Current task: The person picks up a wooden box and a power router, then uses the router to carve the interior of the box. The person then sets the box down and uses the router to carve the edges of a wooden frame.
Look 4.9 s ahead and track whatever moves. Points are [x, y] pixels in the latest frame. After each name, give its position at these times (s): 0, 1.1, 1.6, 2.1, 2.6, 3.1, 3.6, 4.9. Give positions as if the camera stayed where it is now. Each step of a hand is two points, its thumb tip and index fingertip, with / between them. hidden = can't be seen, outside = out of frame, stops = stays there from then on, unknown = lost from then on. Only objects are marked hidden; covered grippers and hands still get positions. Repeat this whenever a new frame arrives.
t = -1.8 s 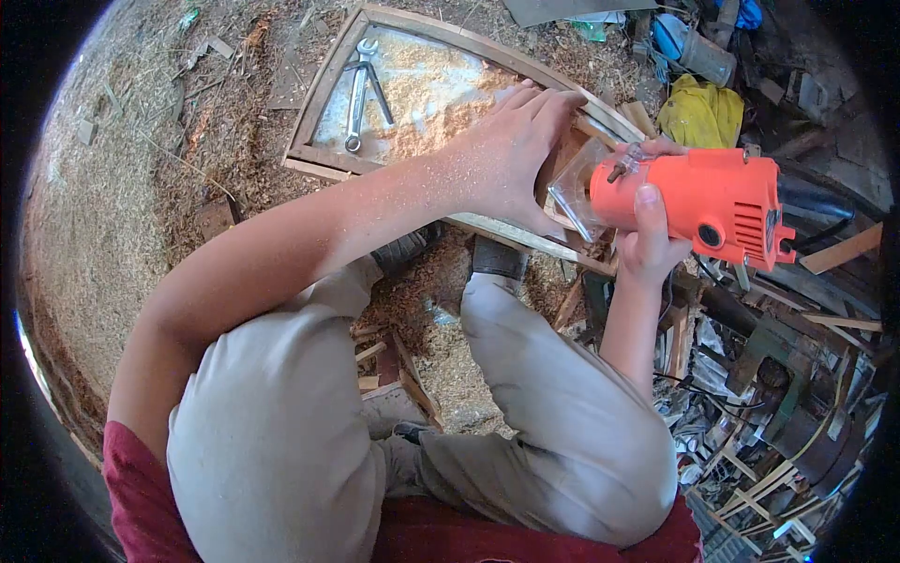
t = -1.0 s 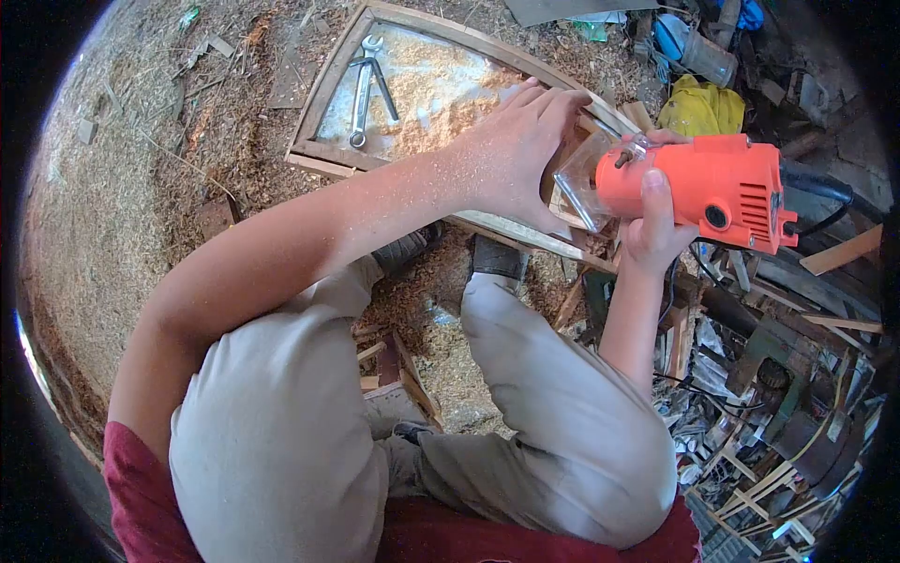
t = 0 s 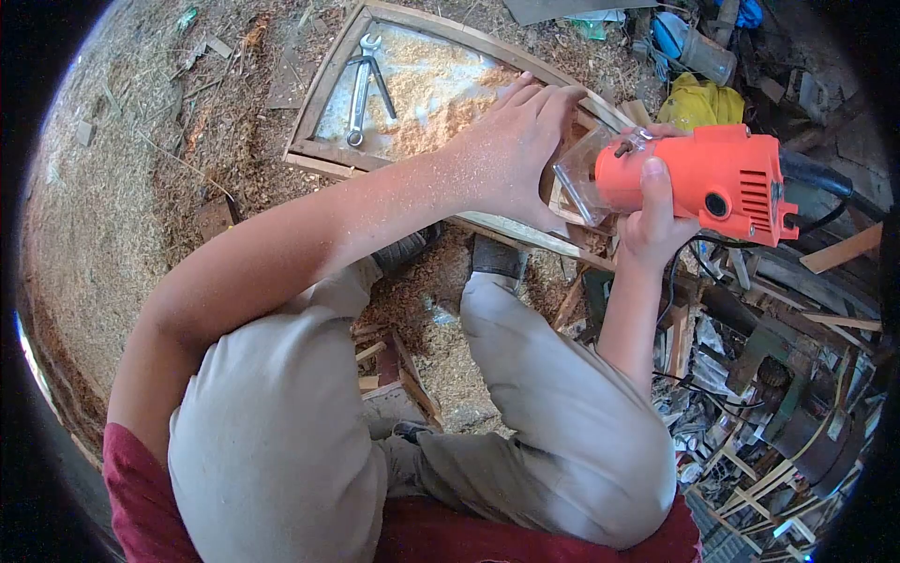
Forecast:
orange power router: [681, 177] [741, 246] [750, 275] [736, 258] [700, 216] [679, 200] [681, 191] [682, 184]
small wooden box: [577, 165] [602, 168] [620, 177] [601, 167] [576, 177] stops
left hand: [564, 223]/[577, 88] [594, 229]/[610, 89] [570, 215]/[638, 123] [564, 198]/[595, 89] [544, 229]/[559, 112] [541, 220]/[552, 111] [545, 217]/[546, 108] [550, 216]/[545, 108]
right hand: [648, 158]/[691, 128] [743, 235]/[764, 200] [756, 270]/[776, 234] [728, 250]/[750, 209] [669, 202]/[708, 162] [637, 184]/[678, 141] [646, 173]/[691, 132] [651, 163]/[683, 132]

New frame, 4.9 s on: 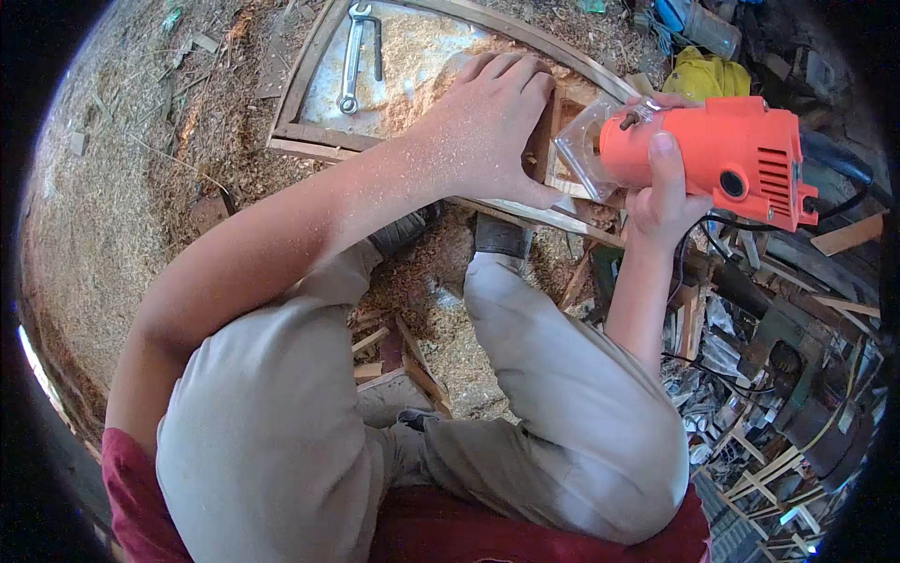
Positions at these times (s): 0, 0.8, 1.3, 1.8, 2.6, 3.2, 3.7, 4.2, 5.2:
right hand: [657, 131]/[691, 99] [640, 128]/[688, 97] [651, 136]/[688, 104] [643, 122]/[687, 97] [634, 123]/[679, 94] [652, 135]/[686, 102] [636, 120]/[680, 92] [649, 135]/[690, 100] [627, 119]/[668, 93]

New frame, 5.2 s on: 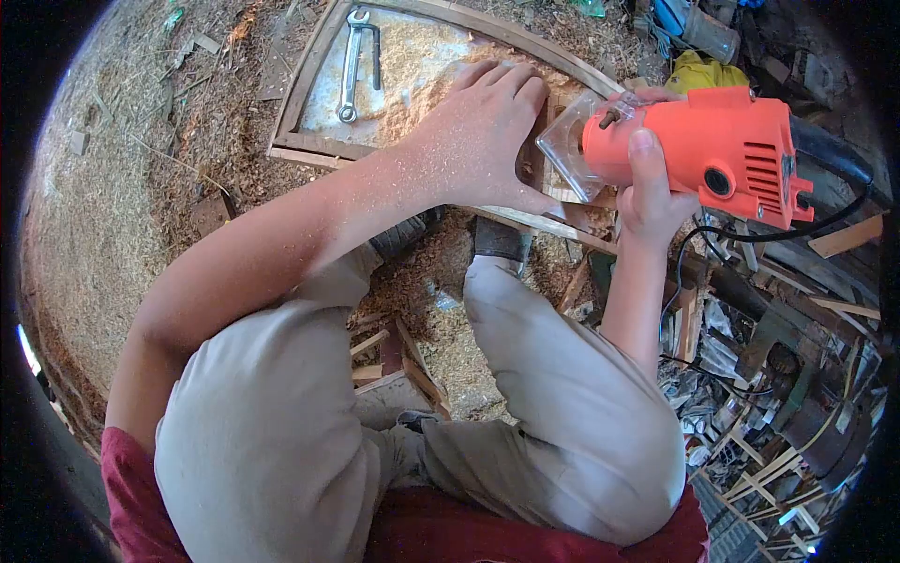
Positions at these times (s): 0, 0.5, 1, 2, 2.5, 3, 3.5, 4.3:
orange power router: [678, 149] [685, 152] [687, 148] [689, 145] [688, 144] [681, 139] [690, 135] [681, 136]
right hand: [627, 127]/[667, 100] [643, 131]/[677, 99] [645, 123]/[687, 101] [647, 119]/[689, 98] [645, 118]/[687, 97] [632, 117]/[668, 96] [649, 110]/[685, 94] [635, 113]/[676, 90]

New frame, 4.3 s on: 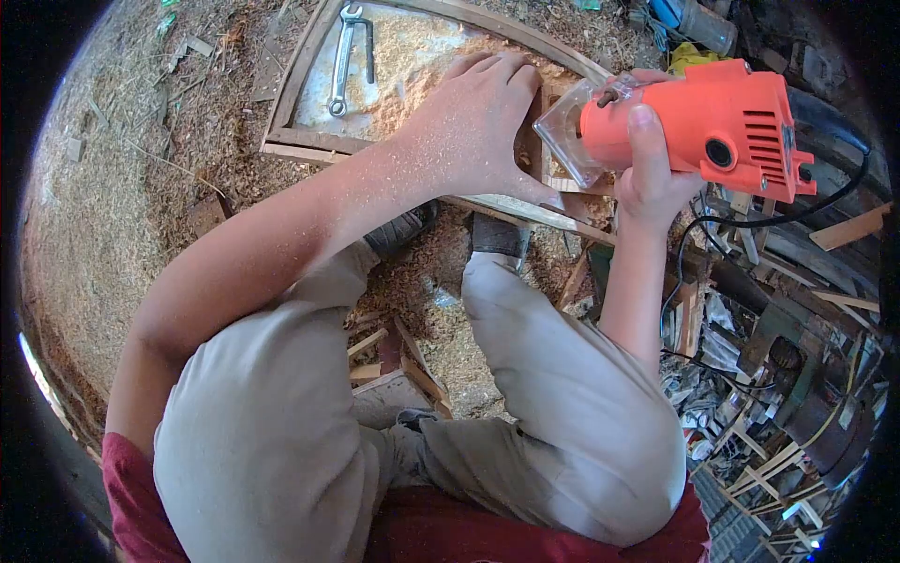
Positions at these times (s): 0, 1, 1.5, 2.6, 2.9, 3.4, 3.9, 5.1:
orange power router: [678, 127] [675, 128] [684, 120] [678, 117] [677, 114] [670, 129] [675, 115] [765, 228]
small wooden box: [567, 141] [567, 141] [567, 141] [567, 141] [567, 141] [567, 141] [567, 141] [587, 128]
left hand: [545, 192]/[526, 75] [542, 193]/[525, 75] [539, 190]/[521, 83] [540, 190]/[524, 73] [541, 193]/[523, 76] [539, 193]/[521, 74] [539, 188]/[521, 75] [547, 133]/[579, 45]
right hand: [630, 104]/[671, 80] [623, 106]/[662, 81] [639, 92]/[676, 77] [630, 93]/[665, 75] [630, 90]/[667, 72] [619, 103]/[660, 78] [625, 91]/[663, 69] [781, 223]/[774, 187]

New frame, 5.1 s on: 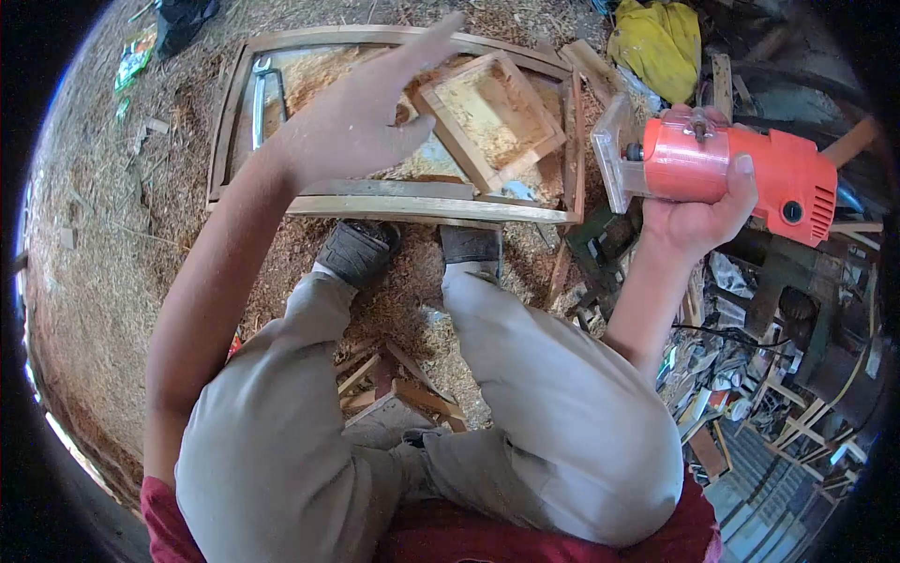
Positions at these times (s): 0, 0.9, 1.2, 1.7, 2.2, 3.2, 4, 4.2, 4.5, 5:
orange power router: [728, 172] [693, 155] [636, 110] [586, 105] [582, 97] [654, 116] [607, 101] [602, 82] [583, 75] [585, 63]
small wooden box: [488, 120] [488, 120] [463, 125] [448, 134] [448, 134] [428, 146] [431, 136] [423, 136] stops
left hand: [448, 138]/[458, 37] [461, 175]/[469, 44] [449, 182]/[446, 37] [442, 196]/[423, 47] [446, 191]/[424, 45] [440, 198]/[423, 47] [465, 187]/[418, 59] [466, 194]/[410, 69] [467, 192]/[411, 68] [477, 181]/[401, 68]
right hand: [745, 161]/[730, 121] [690, 140]/[692, 91] [587, 98]/[628, 46] [528, 97]/[580, 31] [526, 89]/[565, 29] [662, 105]/[647, 46] [563, 83]/[611, 31] [554, 70]/[603, 19] [527, 66]/[573, 21] [529, 52]/[589, 5]

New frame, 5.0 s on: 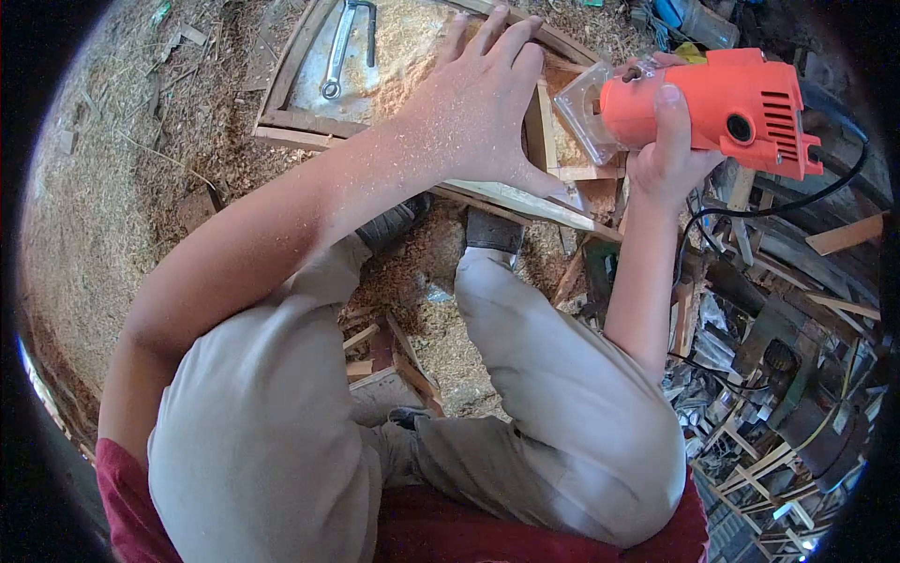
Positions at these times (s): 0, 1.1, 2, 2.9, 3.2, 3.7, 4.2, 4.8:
orange power router: [695, 110] [694, 105] [699, 103] [714, 135] [708, 130] [698, 115] [694, 117] [689, 114]
left hand: [559, 176]/[514, 44] [549, 177]/[530, 46] [547, 176]/[537, 40] [532, 180]/[532, 50] [534, 182]/[530, 51] [540, 182]/[531, 46] [537, 177]/[517, 57] [538, 180]/[517, 52]
right hand: [658, 83]/[709, 63] [655, 77]/[716, 65] [672, 83]/[702, 55] [722, 123]/[718, 81] [706, 116]/[721, 77] [672, 99]/[696, 60] [657, 104]/[687, 61] [650, 99]/[681, 60]

